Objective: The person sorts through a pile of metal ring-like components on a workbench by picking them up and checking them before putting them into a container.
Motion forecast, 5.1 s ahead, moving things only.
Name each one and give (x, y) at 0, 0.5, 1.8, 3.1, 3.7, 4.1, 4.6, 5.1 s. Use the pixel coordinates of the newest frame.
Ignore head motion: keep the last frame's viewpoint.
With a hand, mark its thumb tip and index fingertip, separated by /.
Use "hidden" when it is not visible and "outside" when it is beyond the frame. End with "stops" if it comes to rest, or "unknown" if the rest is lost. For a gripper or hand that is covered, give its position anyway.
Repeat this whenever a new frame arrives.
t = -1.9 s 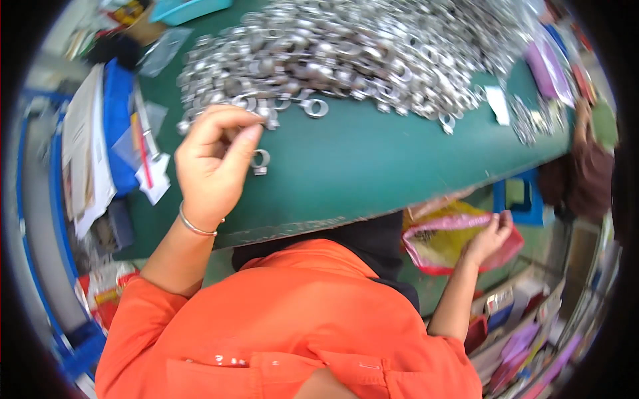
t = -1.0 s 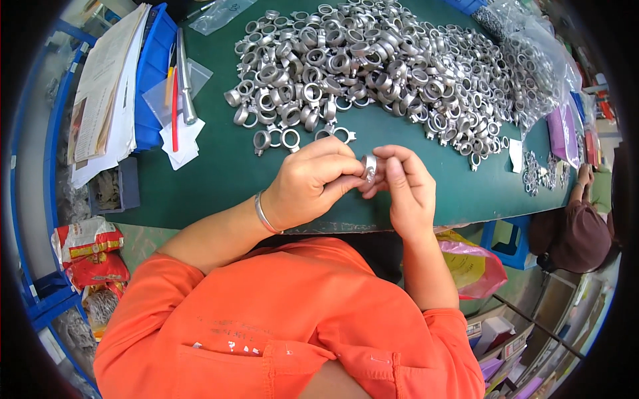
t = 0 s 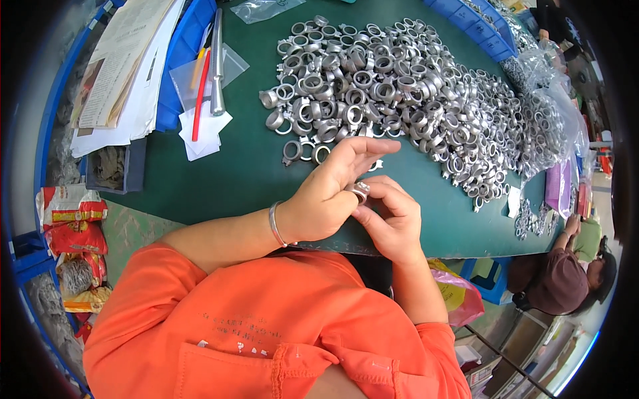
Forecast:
silver metal ring: (358, 193) (372, 192) hidden hidden hidden hidden hidden hidden
silver metal ring: hidden hidden (371, 160) (366, 185) (359, 169) (363, 174) (345, 171) hidden
handful of silver metal rings: hidden hidden hidden hidden hidden (323, 180) (325, 186) (320, 167)
left hand: (353, 191)/(385, 144) (362, 186)/(368, 179) (338, 130)/(341, 122) (352, 186)/(362, 173) (353, 172)/(348, 170) (352, 186)/(353, 178) (340, 154)/(360, 167) (352, 172)/(351, 164)
right hand: (352, 210)/(357, 191) (375, 199)/(376, 195) (379, 173)/(378, 162) (368, 194)/(377, 186) (361, 183)/(366, 177) (365, 183)/(371, 173) (359, 202)/(346, 202) (368, 153)/(374, 148)

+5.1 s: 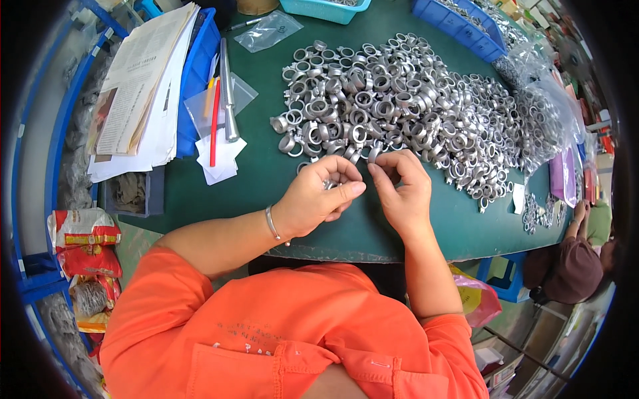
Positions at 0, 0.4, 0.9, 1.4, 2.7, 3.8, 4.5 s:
silver metal ring: (372, 156) (373, 185) (376, 189) hidden hidden hidden hidden
silver metal ring: hidden hidden hidden (378, 174) (375, 203) (376, 196) (381, 198)
handful of silver metal rings: (330, 185) (334, 192) (340, 209) (343, 196) stops
left hand: (360, 187)/(359, 180) (361, 200)/(363, 191) (356, 173)/(371, 189) (359, 195)/(359, 187) (362, 207)/(365, 202) (363, 206)/(365, 206) (362, 204)/(368, 197)
right hand: (374, 168)/(379, 163) (389, 179)/(384, 167) (379, 201)/(383, 200) (380, 183)/(384, 175) (383, 199)/(376, 191) (378, 207)/(383, 189) (371, 212)/(398, 188)

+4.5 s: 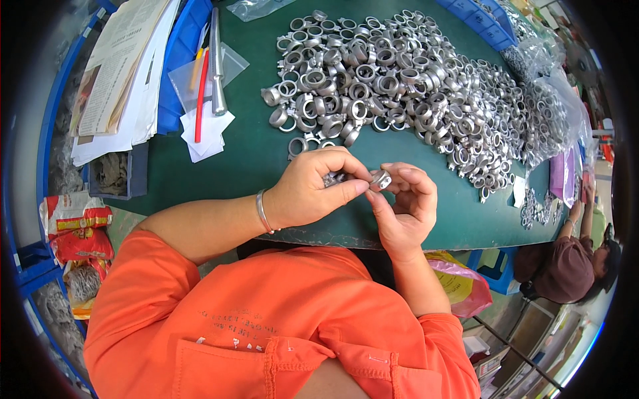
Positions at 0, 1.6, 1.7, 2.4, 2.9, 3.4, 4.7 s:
silver metal ring: (380, 181) (355, 178) (358, 166) hidden hidden hidden hidden
silver metal ring: hidden hidden hidden (371, 164) (373, 175) (357, 183) hidden
handful of silver metal rings: (333, 179) (330, 194) (328, 184) (332, 169) (335, 179) (331, 189) (335, 172)
left hand: (359, 186)/(366, 179) (355, 174)/(370, 161) (347, 159)/(363, 154) (357, 173)/(360, 170) (357, 183)/(360, 177) (355, 156)/(370, 166) (360, 185)/(361, 173)
right hand: (368, 195)/(399, 171) (377, 172)/(379, 161) (369, 126)/(373, 116) (375, 176)/(378, 170) (365, 191)/(391, 172) (369, 190)/(386, 177) (371, 187)/(392, 169)

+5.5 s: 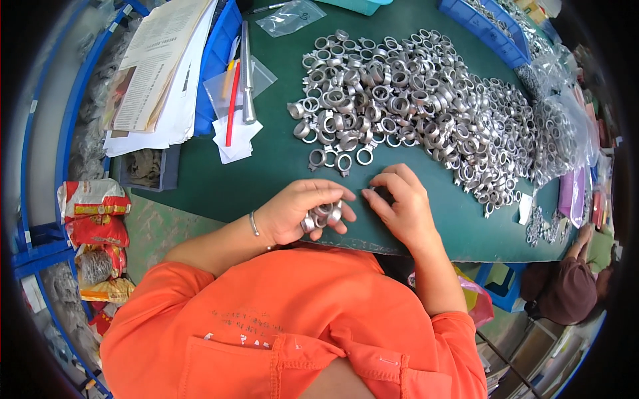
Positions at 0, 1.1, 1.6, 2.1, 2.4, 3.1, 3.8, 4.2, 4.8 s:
silver metal ring: (364, 156) (373, 183) (387, 184) hidden hidden hidden hidden hidden hidden
handful of silver metal rings: (321, 214) (340, 186) (336, 172) (478, 258) (438, 305) hidden hidden hidden hidden
silver metal ring: hidden hidden hidden hidden hidden (382, 173) (396, 174) (400, 183) (349, 172)
left hand: (334, 187)/(349, 198) (366, 195)/(365, 191) (359, 182)/(356, 159) (374, 150)/(379, 128) (291, 165)/(279, 115) (361, 184)/(365, 164) (386, 185)/(390, 177) (384, 187)/(390, 180) (369, 178)/(367, 180)
right hand: (369, 195)/(377, 182) (383, 188)/(381, 186) (391, 193)/(392, 174) (498, 253)/(493, 243) (464, 305)/(457, 298) (385, 179)/(394, 162) (399, 184)/(403, 178) (415, 177)/(400, 166) (383, 164)/(388, 157)

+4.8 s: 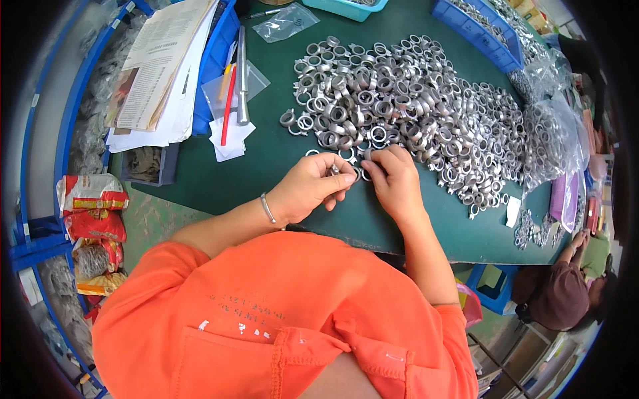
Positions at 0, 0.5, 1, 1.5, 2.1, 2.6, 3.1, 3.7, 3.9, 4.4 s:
silver metal ring: (333, 171) (340, 182) (333, 182) (319, 178) (311, 167) (333, 179) (335, 185) hidden hidden hidden
silver metal ring: (368, 156) (372, 179) (374, 181) (431, 156) hidden hidden hidden hidden hidden hidden
silver metal ring: hidden hidden (367, 172) (367, 172) (367, 172) (368, 175) (374, 183) (338, 177) hidden hidden
silver metal ring: hidden hidden hidden hidden hidden hidden hidden hidden (380, 142) (367, 171)
left hand: (353, 177)/(351, 179) (360, 191)/(362, 186) (360, 192)/(359, 182) (349, 184)/(347, 180) (337, 162)/(342, 155) (362, 186)/(361, 183) (362, 188)/(362, 180) (341, 176)/(350, 167) (337, 170)/(347, 164) (358, 180)/(358, 174)
right hand: (368, 165)/(373, 158) (379, 184)/(373, 170) (370, 194)/(378, 168) (424, 164)/(439, 157) (454, 161)/(453, 151) (370, 187)/(373, 184) (379, 183)/(379, 170) (384, 153)/(383, 146) (381, 150)/(382, 142) (379, 174)/(373, 167)

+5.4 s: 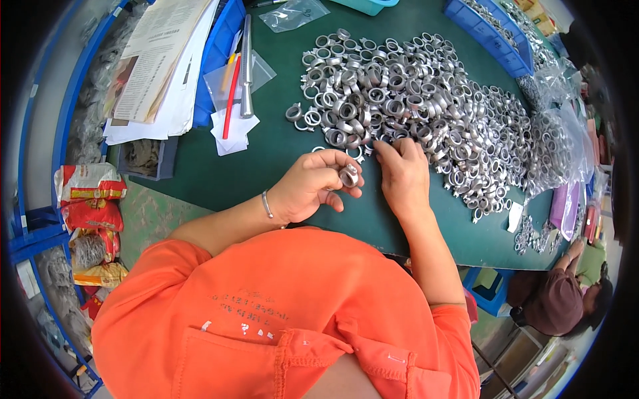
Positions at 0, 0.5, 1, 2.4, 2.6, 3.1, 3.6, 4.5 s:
silver metal ring: hidden (379, 182) (370, 181) (384, 186) (355, 198) hidden hidden hidden
silver metal ring: hidden hidden hidden hidden hidden (371, 164) (377, 183) hidden
handful of silver metal rings: hidden hidden (340, 181) (340, 185) (339, 211) (334, 198) (343, 186) (336, 197)
left hand: (347, 174)/(355, 170) (366, 181)/(363, 184) (366, 190)/(363, 189) (362, 189)/(364, 184) (351, 169)/(368, 195) (353, 186)/(354, 187) (365, 193)/(367, 188) (345, 174)/(352, 178)
right hand: (383, 156)/(382, 142) (373, 192)/(390, 188) (380, 197)/(383, 188) (386, 199)/(396, 173) (381, 208)/(366, 207) (376, 178)/(378, 172) (390, 178)/(382, 169) (382, 158)/(381, 152)

